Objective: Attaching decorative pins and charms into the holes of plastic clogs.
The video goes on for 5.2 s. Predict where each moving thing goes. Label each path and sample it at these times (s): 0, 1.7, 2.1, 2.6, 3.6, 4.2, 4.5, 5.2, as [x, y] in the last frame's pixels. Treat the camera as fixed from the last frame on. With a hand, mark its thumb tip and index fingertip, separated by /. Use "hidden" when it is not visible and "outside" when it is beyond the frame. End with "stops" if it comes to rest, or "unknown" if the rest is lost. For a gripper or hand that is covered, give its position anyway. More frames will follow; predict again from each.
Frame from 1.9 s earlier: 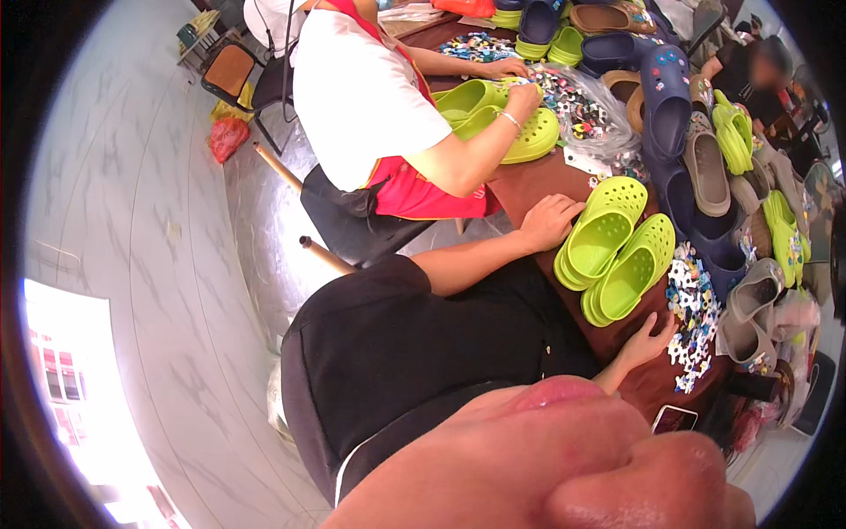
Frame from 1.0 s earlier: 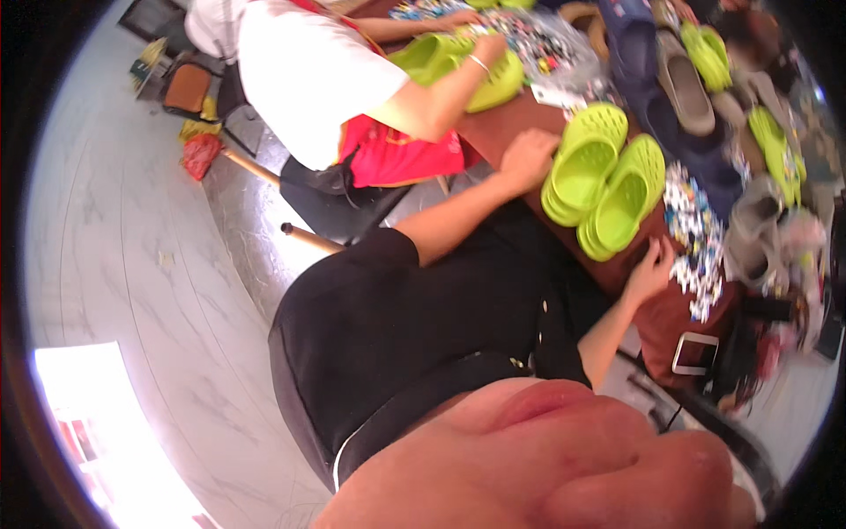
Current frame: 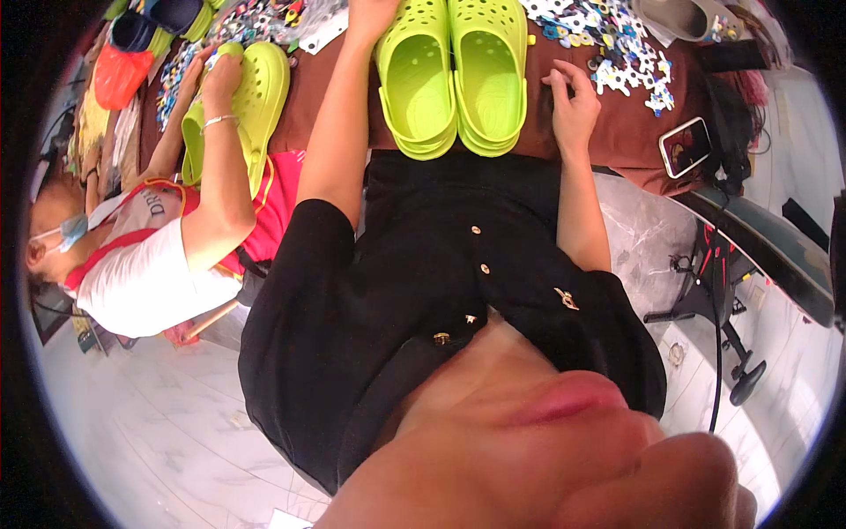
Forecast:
white and blue figure charm: hidden outside [493, 0] outside outside outside stops
right hand: [554, 74]/[556, 64] outside [506, 10]/outside [501, 14]/outside [502, 21]/outside outside outside [554, 12]/outside

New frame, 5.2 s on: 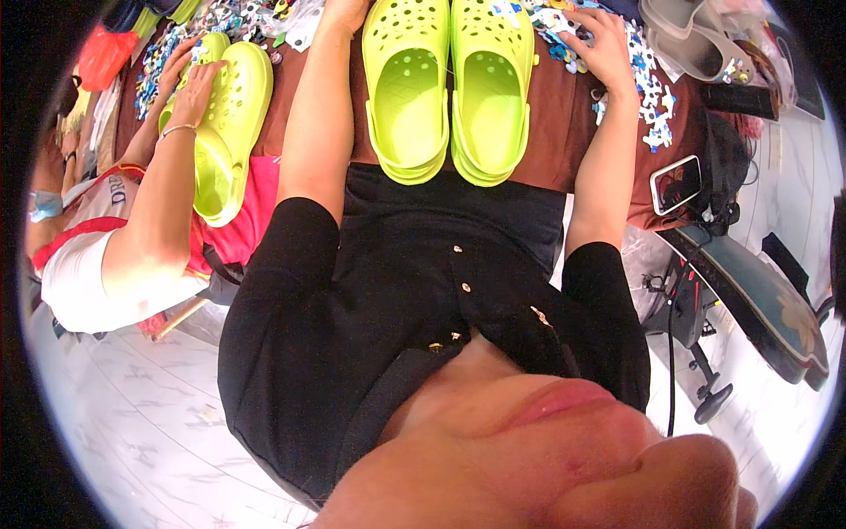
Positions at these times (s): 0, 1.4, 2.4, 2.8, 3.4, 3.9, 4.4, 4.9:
white and blue figure charm: hidden [524, 13] [401, 14] [398, 3] [408, 2] [405, 11] [401, 5] [385, 11]
left hand: outside [516, 14]/[519, 1] [378, 18]/[374, 6] [383, 13]/[378, 4] [381, 8]/outside [391, 16]/[391, 12] [392, 16]/[394, 12] outside
right hand: [568, 31]/[571, 14] [531, 15]/[535, 0] [544, 3]/outside [540, 5]/outside [534, 7]/outside [531, 9]/outside [535, 7]/outside [551, 2]/outside

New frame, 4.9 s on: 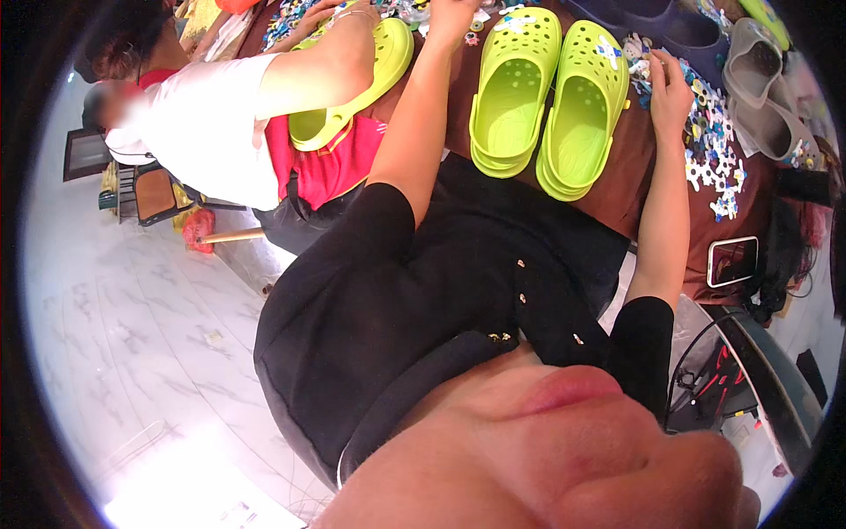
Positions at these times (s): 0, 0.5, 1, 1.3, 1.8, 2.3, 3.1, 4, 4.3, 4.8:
right hand: [652, 60]/[654, 53] [699, 76]/[704, 70] [685, 79]/[690, 69] [699, 81]/[702, 77] [654, 93]/[659, 67] [703, 86]/[711, 78] [678, 89]/[678, 74] [666, 95]/[670, 82] [669, 88]/[672, 82] [673, 75]/[679, 70]

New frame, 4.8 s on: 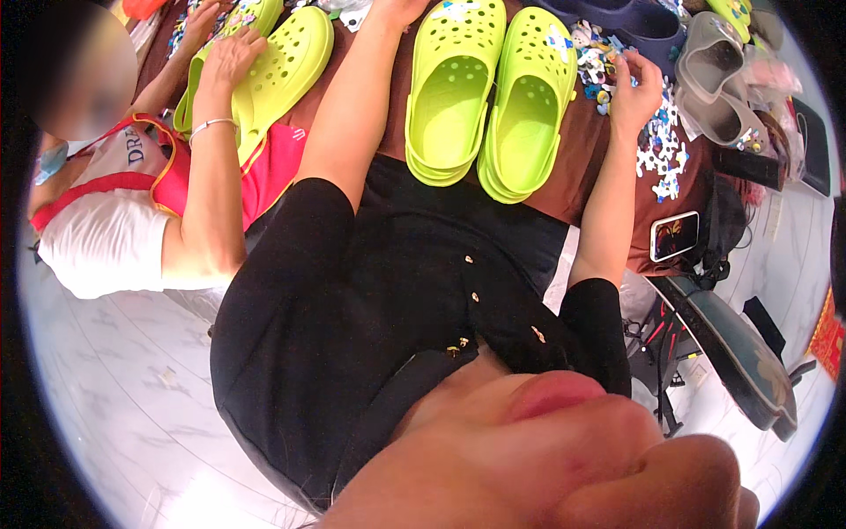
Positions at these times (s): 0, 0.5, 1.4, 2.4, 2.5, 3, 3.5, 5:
small round blue charm: [617, 58] [607, 53] [537, 15] stops
right hand: [619, 60]/[627, 55] [604, 55]/[614, 55] [549, 25]/[550, 16] [551, 30]/[547, 21] [584, 32]/[579, 21] [660, 72]/[663, 64] [610, 68]/[613, 66] [592, 64]/[591, 50]

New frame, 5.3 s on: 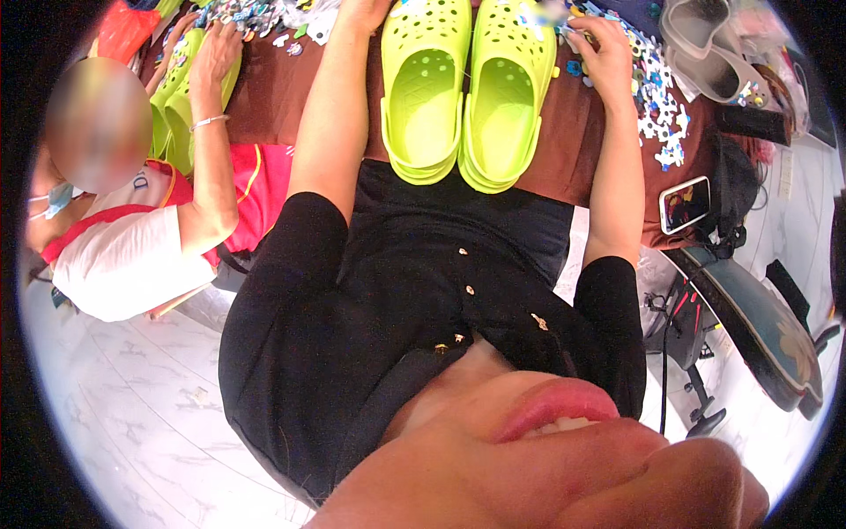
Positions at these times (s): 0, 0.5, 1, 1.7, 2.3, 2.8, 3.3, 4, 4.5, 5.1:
small blue and white charm: hidden [581, 17] [581, 15] outside outside outside stops
left hand: outside outside [569, 14]/[572, 4] outside outside outside outside outside outside outside
right hand: [574, 36]/[574, 24] [583, 24]/[585, 20] [575, 17]/[577, 10] [556, 9]/outside [565, 14]/[565, 0] [578, 18]/[578, 9] [576, 18]/[574, 9] [573, 17]/[573, 8] [601, 15]/[599, 8] [674, 47]/[677, 45]

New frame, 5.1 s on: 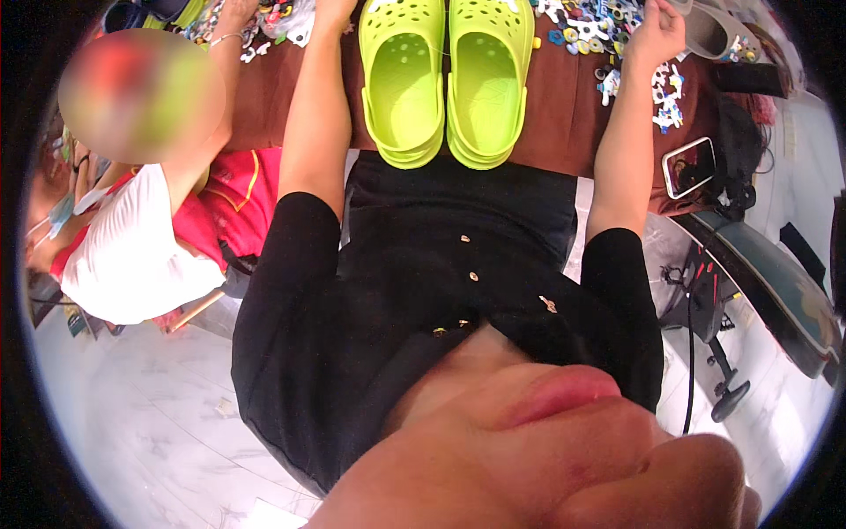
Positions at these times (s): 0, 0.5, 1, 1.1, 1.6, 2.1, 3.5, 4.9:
small dark charm: hidden hidden hidden hidden outside outside [523, 21] [525, 17]
right hand: [653, 5]/[655, 3] [577, 10]/outside [576, 8]/outside [576, 8]/outside outside [546, 1]/outside [519, 30]/[530, 23] [528, 30]/[527, 20]

